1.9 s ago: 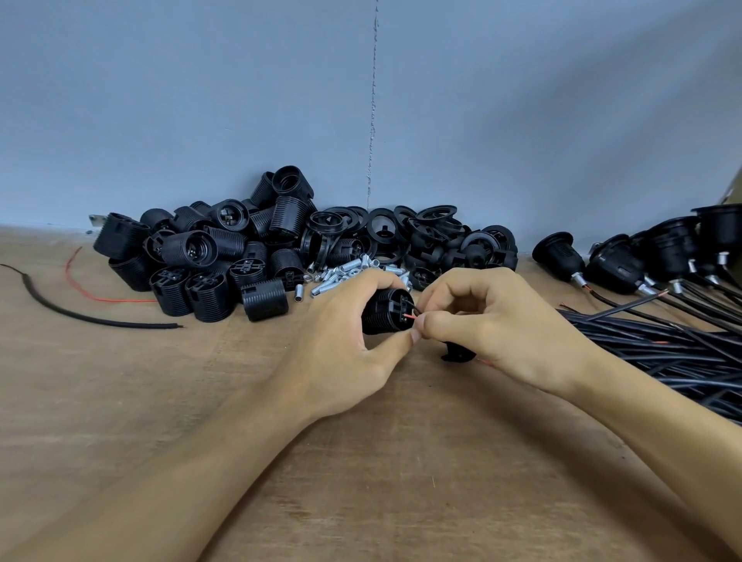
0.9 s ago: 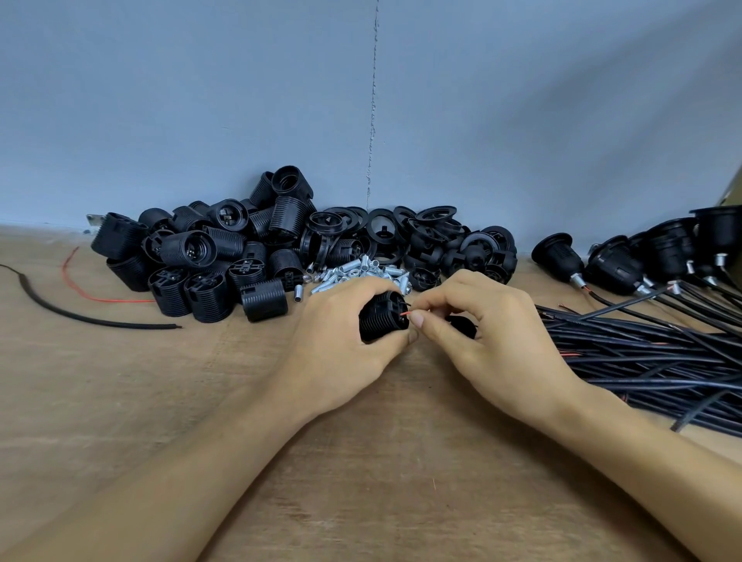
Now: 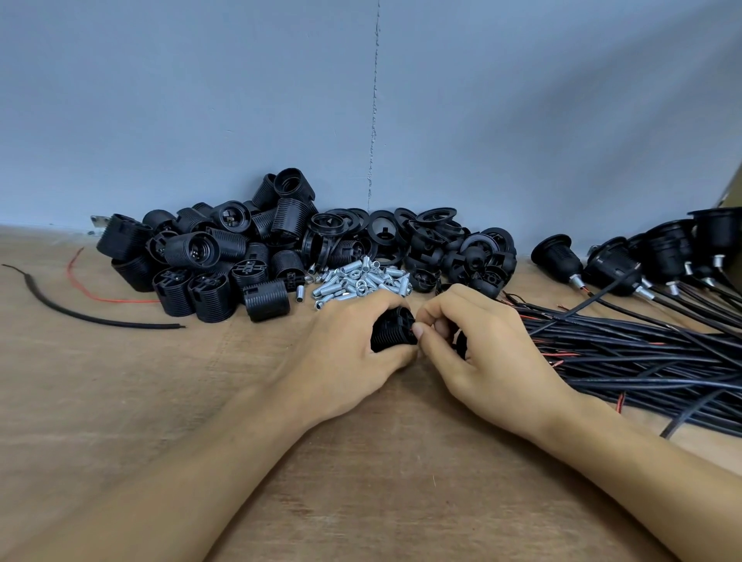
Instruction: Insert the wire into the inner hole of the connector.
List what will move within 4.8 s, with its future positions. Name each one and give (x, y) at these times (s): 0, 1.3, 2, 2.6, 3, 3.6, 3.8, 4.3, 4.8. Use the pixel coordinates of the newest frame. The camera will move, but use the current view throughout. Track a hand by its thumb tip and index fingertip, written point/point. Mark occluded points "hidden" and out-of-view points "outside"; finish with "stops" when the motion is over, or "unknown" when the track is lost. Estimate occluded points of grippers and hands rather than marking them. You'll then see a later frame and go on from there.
black threaded lamp socket: (393, 328) (394, 327) (400, 330) (387, 317) (380, 307) (379, 302) (387, 306) (412, 323) (412, 319)
black socket cap with metal stem: (460, 343) (466, 339) (465, 333) (467, 320) (456, 325) (463, 310) (463, 316) (456, 336) (450, 325)
black cable with red wire: hidden (416, 327) (419, 320) (420, 315) (425, 307) (430, 298) (434, 301) (509, 350) (501, 349)
left hand: (423, 345)/(415, 314) (429, 345)/(412, 330) (436, 351)/(431, 322) (422, 328)/(406, 313) (427, 326)/(386, 288) (421, 324)/(399, 286) (432, 325)/(409, 288) (451, 342)/(445, 311) (469, 342)/(431, 312)
right hand: (420, 327)/(426, 335) (427, 326)/(427, 338) (425, 327)/(433, 337) (427, 303)/(422, 296) (447, 336)/(444, 309) (458, 282)/(438, 289) (454, 282)/(436, 295) (444, 313)/(426, 300) (450, 325)/(436, 321)

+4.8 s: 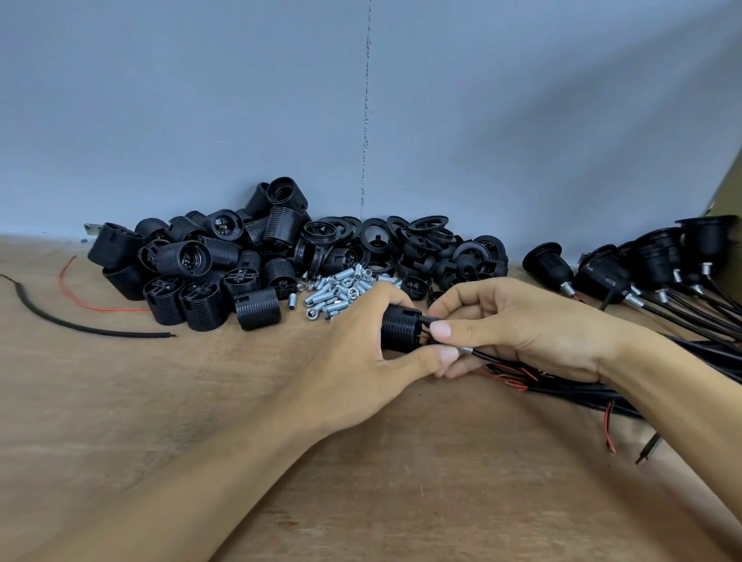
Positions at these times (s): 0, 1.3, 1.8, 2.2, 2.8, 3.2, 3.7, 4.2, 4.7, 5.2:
black threaded lamp socket: (401, 328) (392, 316) (394, 310) (394, 320) (399, 321) (403, 324) (393, 332) (403, 338) stops
black socket cap with metal stem: (438, 334) (418, 321) (421, 312) (422, 323) (427, 325) (424, 327) (420, 329) (431, 339) stops
black cable with red wire: (488, 358) (480, 356) (478, 339) (467, 344) hidden hidden hidden (472, 341) (471, 339) (472, 329)
black plastic ring: hidden hidden hidden hidden hidden hidden hidden (430, 226) (411, 197) (379, 293)
left hand: (456, 352)/(419, 321) (441, 334)/(404, 304) (446, 340)/(408, 283) (456, 342)/(399, 311) (445, 336)/(404, 311) (433, 351)/(406, 310) (414, 340)/(395, 315) (424, 346)/(397, 322) (426, 348)/(391, 307) (349, 275)/(373, 279)
right hand: (438, 334)/(425, 330) (421, 320)/(416, 315) (428, 294)/(416, 301) (423, 298)/(426, 333) (415, 302)/(424, 332) (421, 314)/(406, 312) (424, 310)/(407, 306) (426, 247)/(429, 237) (424, 202)/(419, 212) (414, 330)/(409, 314)

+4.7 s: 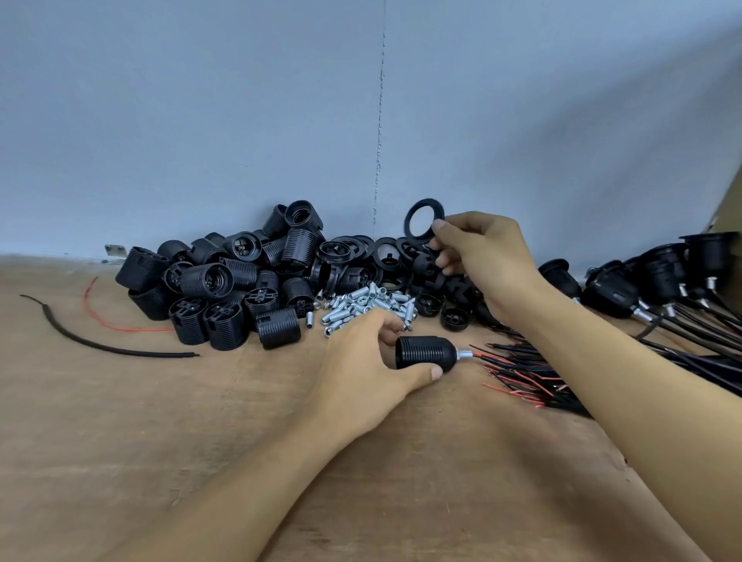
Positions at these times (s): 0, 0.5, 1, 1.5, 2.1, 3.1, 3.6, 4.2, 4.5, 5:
black threaded lamp socket: (420, 353) (424, 357) (434, 313) (430, 319) (443, 302) (448, 288) (451, 286) (447, 294) (442, 314) (461, 265)
black socket cap with metal stem: (446, 355) (453, 357) (458, 318) (457, 319) (469, 311) (474, 295) (476, 294) (473, 301) (466, 317) (489, 270)
black cable with red wire: (487, 357) (488, 347) (488, 336) (489, 327) (498, 333) hidden hidden hidden hidden (519, 290)
black plastic ring: (424, 219) (403, 314) (411, 310) (407, 312) (420, 290) (429, 280) (431, 278) (429, 289) (420, 310) (443, 262)
left hand: (444, 365)/(408, 325) (369, 296)/(392, 299) (399, 315)/(412, 323) (403, 317)/(402, 318) (407, 320)/(410, 316) (399, 302)/(405, 279) (391, 290)/(413, 290) (385, 289)/(412, 289) (386, 289)/(420, 284) (379, 289)/(426, 325)
right hand: (436, 224)/(432, 233) (432, 348)/(426, 333) (444, 332)/(436, 305) (443, 334)/(433, 296) (460, 287)/(448, 324) (466, 287)/(450, 296) (471, 283)/(457, 290) (466, 294)/(454, 290) (459, 314)/(438, 307) (477, 274)/(475, 248)

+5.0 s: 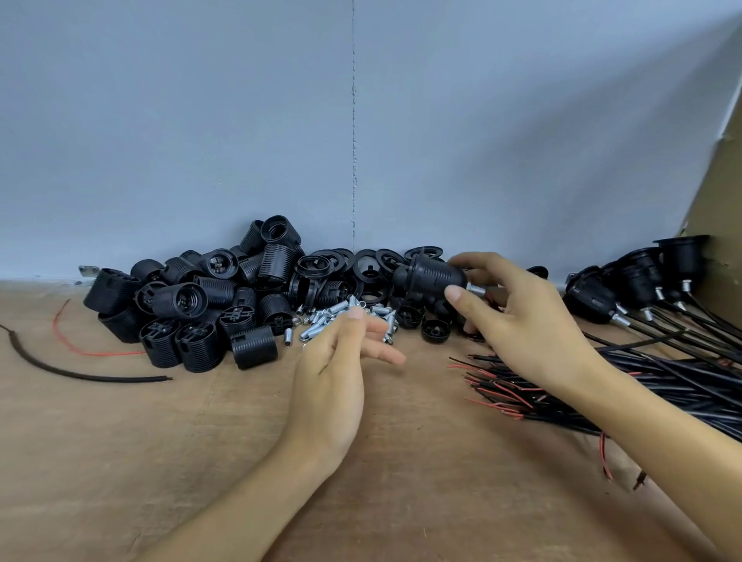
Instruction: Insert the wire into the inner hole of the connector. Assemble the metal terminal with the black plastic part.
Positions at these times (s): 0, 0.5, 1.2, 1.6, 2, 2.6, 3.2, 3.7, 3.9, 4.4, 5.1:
black threaded lamp socket: (431, 279) (429, 214) (562, 258) (549, 269) (535, 282) stops
black socket cap with metal stem: (457, 284) (457, 212) (511, 260) (530, 278) (546, 292) stops
black plastic ring: (414, 277) (411, 215) (551, 252) (544, 260) (535, 270) stops
threaded metal tube: hidden hidden hidden hidden hidden hidden (387, 298) (379, 338) (394, 360) (388, 338) (390, 337)
left hand: (352, 305)/(401, 340) (381, 316)/(417, 354) (387, 315)/(426, 349) (412, 341)/(424, 371) (388, 376)/(393, 371) (388, 382)/(393, 380) (326, 357)/(333, 342) (330, 348)/(339, 349) (325, 345)/(334, 353) (377, 338)/(379, 336) (388, 346)/(391, 325)
right hand: (452, 286)/(449, 260) (444, 216)/(449, 186) (568, 271)/(590, 260) (494, 274)/(498, 259) (380, 298)/(375, 295) (371, 322)/(371, 320) (386, 297)/(387, 293) (383, 345)/(385, 339) (392, 365)/(390, 354) (395, 344)/(393, 337) (401, 336)/(398, 336)

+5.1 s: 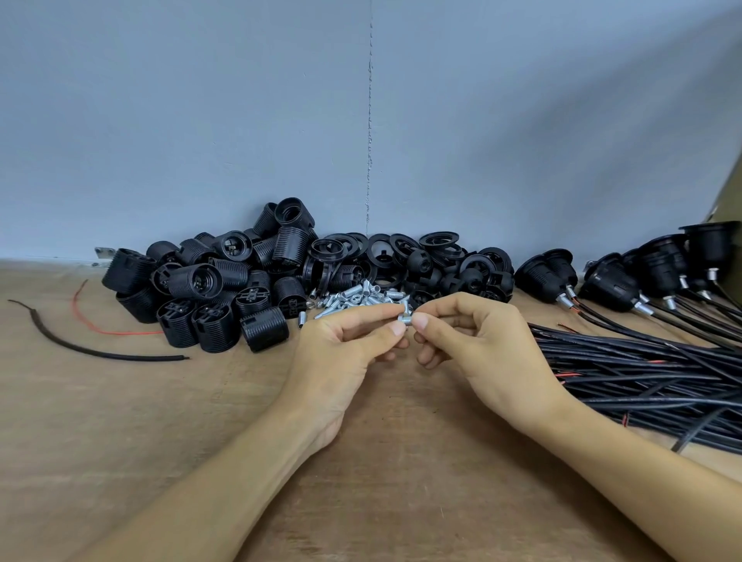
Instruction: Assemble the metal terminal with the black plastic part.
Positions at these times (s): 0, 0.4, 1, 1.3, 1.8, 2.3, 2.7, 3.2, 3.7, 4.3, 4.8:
threaded metal tube: (407, 320) (422, 326) (418, 327) (415, 326) (406, 324) (406, 325) (410, 327) (407, 325) (406, 327) (405, 329) (398, 323)
right hand: (418, 319)/(415, 319) (431, 290)/(427, 352) (422, 300)/(419, 343) (417, 303)/(407, 351) (414, 319)/(419, 328) (413, 322)/(409, 338) (418, 307)/(408, 347) (415, 312)/(410, 344) (412, 317)/(413, 345) (460, 292)/(451, 280) (442, 316)/(444, 321)

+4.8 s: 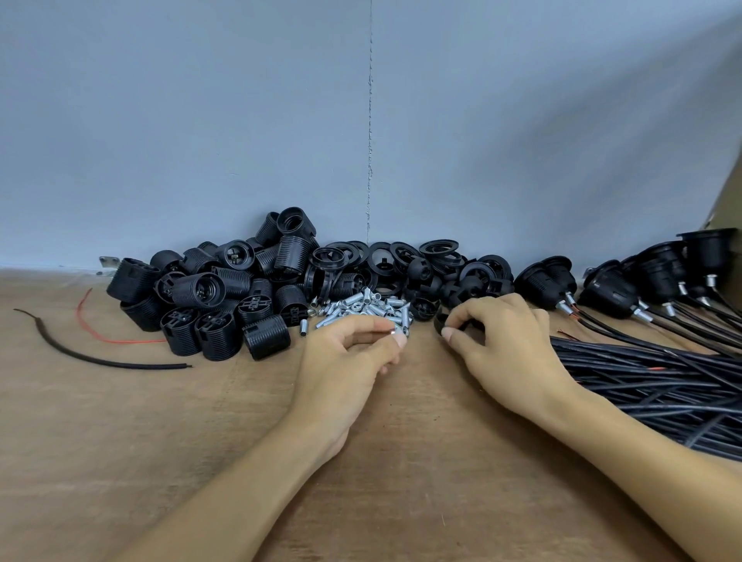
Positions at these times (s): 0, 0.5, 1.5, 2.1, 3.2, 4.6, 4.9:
small metal nut: (400, 329) (400, 324) hidden hidden hidden (416, 329) hidden
black domed plastic cap: (446, 323) (415, 322) (424, 333) (421, 332) (420, 326) (430, 328) (417, 314)
right hand: (442, 324)/(444, 328) (422, 331)/(420, 335) (421, 302)/(420, 363) (419, 316)/(416, 346) (428, 318)/(410, 308) (441, 281)/(424, 365) (448, 273)/(412, 354)

